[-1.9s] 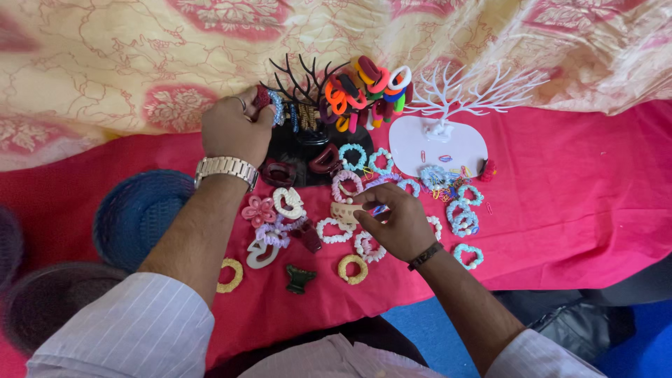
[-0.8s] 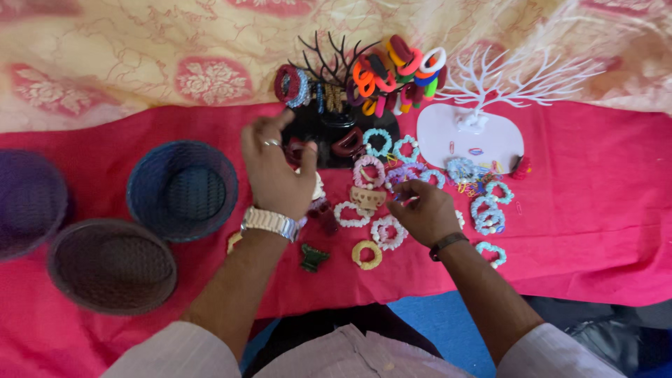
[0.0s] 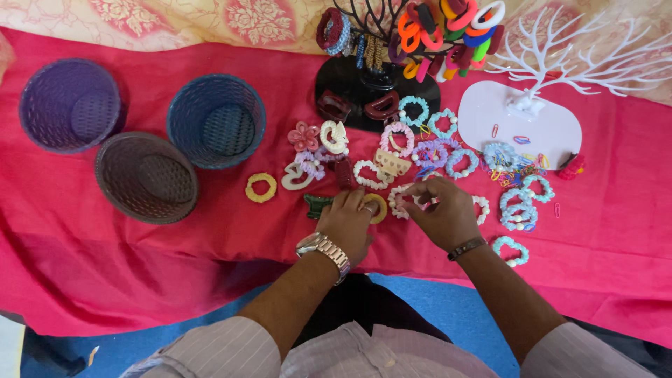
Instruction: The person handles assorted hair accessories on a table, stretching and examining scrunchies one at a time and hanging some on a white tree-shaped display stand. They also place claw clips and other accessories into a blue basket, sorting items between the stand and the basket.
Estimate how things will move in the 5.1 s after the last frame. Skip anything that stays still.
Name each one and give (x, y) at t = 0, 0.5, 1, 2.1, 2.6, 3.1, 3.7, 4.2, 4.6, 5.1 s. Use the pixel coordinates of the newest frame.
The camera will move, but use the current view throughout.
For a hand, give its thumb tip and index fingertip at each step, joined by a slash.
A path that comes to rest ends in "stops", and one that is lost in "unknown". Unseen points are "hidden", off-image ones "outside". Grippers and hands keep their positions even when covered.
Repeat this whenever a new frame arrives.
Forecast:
yellow scrunchie: (373, 208) (374, 210) (388, 211) (333, 4) (368, 13) outside (372, 29) (372, 38) (377, 41) (379, 40)
left hand: (371, 238)/(375, 206) (370, 220)/(366, 210) (383, 215)/(379, 198) (326, 15)/(313, 8) (366, 39)/(356, 23) (361, 27)/(356, 12) (361, 58)/(367, 47) (341, 48)/(357, 6) (353, 38)/(355, 20) (355, 32)/(355, 21)
right hand: (404, 205)/(411, 194) (396, 219)/(395, 201) (390, 203)/(385, 185) (417, 191)/(431, 164) (416, 183)/(426, 158) (417, 184)/(430, 159) (381, 102)/(389, 79) (380, 60)/(368, 50) (392, 60)/(378, 55) (393, 59)/(379, 55)

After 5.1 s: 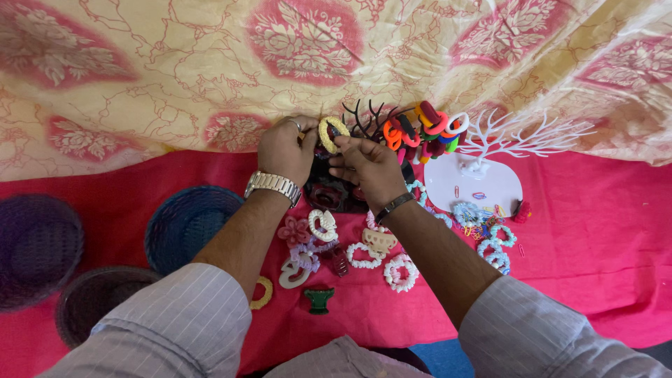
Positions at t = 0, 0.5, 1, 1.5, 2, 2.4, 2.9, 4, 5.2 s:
yellow scrunchie: (259, 292) (259, 292) (259, 292) (259, 292) (259, 292) (259, 292) (259, 292) (259, 292) (298, 260)
white scrunchie: (400, 273) (400, 273) (400, 273) (400, 273) (400, 273) (400, 273) (400, 273) (360, 258) (377, 264)
left hand: (315, 130)/(314, 122) (313, 130)/(313, 129) (314, 132)/(312, 124) (324, 134)/(314, 123) (336, 162)/(312, 127) (366, 264)/(365, 260) (367, 325)/(361, 277) (296, 295)/(288, 287) (291, 241)/(281, 230)
right hand: (348, 145)/(337, 143) (348, 158)/(347, 148) (341, 165)/(341, 149) (330, 182)/(333, 149) (394, 219)/(390, 212) (424, 249)/(422, 244) (385, 287)/(380, 259) (365, 270)/(360, 265) (351, 255)/(348, 241)

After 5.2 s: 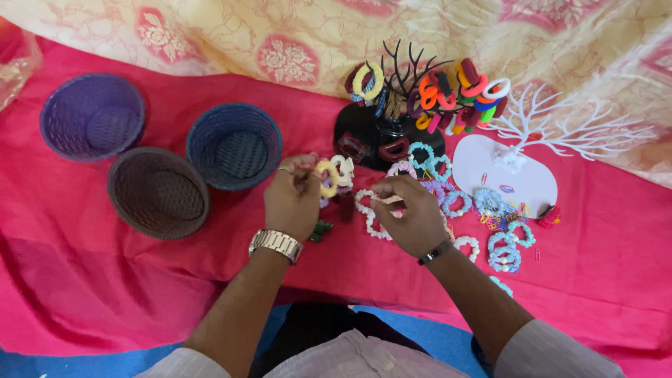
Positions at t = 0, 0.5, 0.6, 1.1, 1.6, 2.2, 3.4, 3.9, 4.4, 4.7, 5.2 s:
yellow scrunchie: (327, 178) (398, 106) (410, 91) (419, 64) (419, 56) (417, 53) (411, 72) (410, 72) (424, 70) stops
white scrunchie: (380, 225) (380, 225) (380, 225) (380, 225) (380, 225) (380, 225) (380, 225) (380, 225) (380, 225) (380, 225) (398, 234)
left hand: (318, 174)/(310, 161) (372, 97)/(368, 88) (377, 83)/(374, 73) (413, 51)/(403, 40) (412, 45)/(409, 46) (404, 37)/(411, 32) (398, 49)/(409, 46) (390, 54)/(412, 41) (426, 217)/(431, 209) (412, 252)/(430, 230) (414, 227)/(418, 226)
right hand: (373, 203)/(374, 188) (393, 133)/(403, 119) (402, 119)/(414, 105) (413, 88)/(421, 78) (412, 81)/(421, 62) (409, 77)/(420, 63) (410, 95)/(419, 86) (421, 105)/(431, 93) (438, 216)/(448, 208) (418, 257)/(434, 232) (433, 244)/(433, 238)

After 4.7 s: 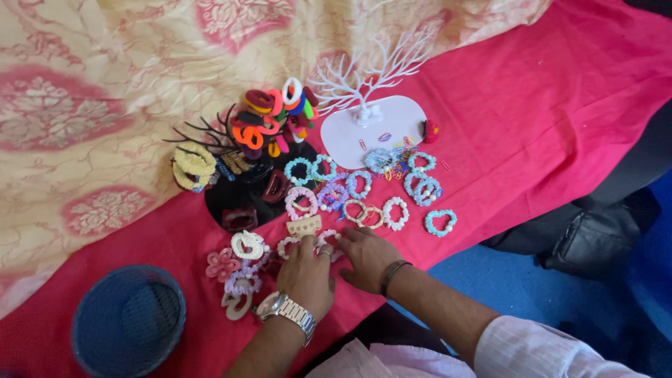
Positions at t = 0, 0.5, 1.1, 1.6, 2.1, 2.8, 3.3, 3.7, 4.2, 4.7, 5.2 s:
white scrunchie: (329, 244) (333, 244) (332, 243) (322, 232) (333, 216) (337, 210) (330, 223) (338, 220) (357, 206) (343, 201) (292, 204)
left hand: (332, 281)/(331, 250) (320, 254)/(324, 250) (331, 245)/(328, 240) (328, 233)/(322, 232) (333, 245)/(312, 220) (326, 265)/(322, 260) (322, 227)/(311, 211) (326, 225)/(327, 217) (345, 214)/(350, 215) (335, 281)/(319, 287) (314, 284)/(296, 261)
right hand: (344, 274)/(340, 242) (347, 252)/(344, 246) (341, 248)/(332, 222) (334, 232)/(335, 225) (340, 216)/(347, 215) (342, 222)/(350, 218) (333, 235)/(335, 227) (343, 227)/(342, 219) (366, 210)/(366, 209) (350, 209)/(353, 207) (336, 217)/(332, 202)

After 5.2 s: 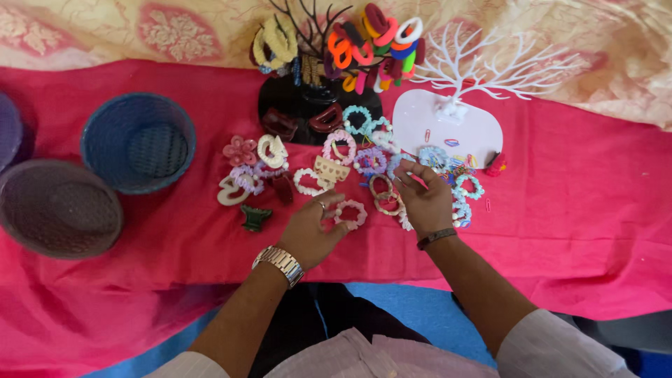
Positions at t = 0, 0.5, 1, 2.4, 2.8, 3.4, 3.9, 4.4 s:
white scrunchie: (386, 142) (392, 128) stops
cream hair tie: hidden hidden hidden (350, 146) (374, 159) (357, 164) (328, 109) (329, 62)
pink ruffled scrunchie: (339, 147) (339, 147) (339, 147) (348, 151) (367, 159) (348, 150) (355, 149) (355, 149)
beige hair tie: (380, 187) (377, 176) (383, 165) (378, 182) stops
left hand: (346, 225)/(340, 195) (335, 230)/(336, 225) (298, 225)/(291, 225) (295, 216)/(292, 211) (341, 188)/(339, 183) (346, 160)/(347, 153) (314, 106)/(314, 105) (307, 61)/(307, 65)
right hand: (396, 181)/(401, 165) (363, 199)/(370, 184) (371, 183)/(377, 175) (341, 159)/(357, 156) (375, 159)/(379, 165) (360, 167)/(357, 165) (341, 118)/(352, 105) (328, 81)/(331, 66)

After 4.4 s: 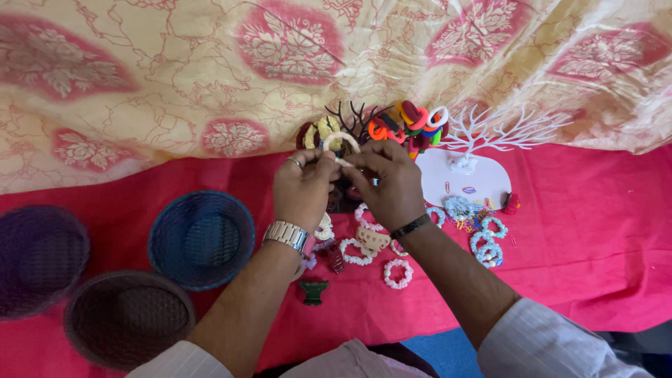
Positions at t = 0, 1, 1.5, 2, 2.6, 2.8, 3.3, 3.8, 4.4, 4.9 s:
pale pink scrunchie: (397, 274) (397, 274) (397, 274) (392, 259) (398, 265) (402, 251) (385, 245) (405, 244) (415, 237) (408, 250)
cream hair tie: (340, 148) (353, 129) (360, 121) stops
left hand: (329, 155)/(328, 157) (356, 150)/(354, 133) (405, 345)/(427, 314) (397, 300)/(405, 285) (398, 270)/(411, 259) (396, 252)/(407, 237) (382, 251)/(382, 238) (396, 237)/(392, 234) (410, 243)/(405, 244) (380, 262)/(374, 259)
right hand: (348, 169)/(349, 158) (368, 176)/(374, 168) (427, 282)/(439, 251) (413, 284)/(412, 266) (401, 273)/(404, 256) (405, 258)/(412, 252) (392, 243)/(394, 245) (411, 259)/(413, 259) (435, 252)/(434, 245) (503, 231)/(502, 227)

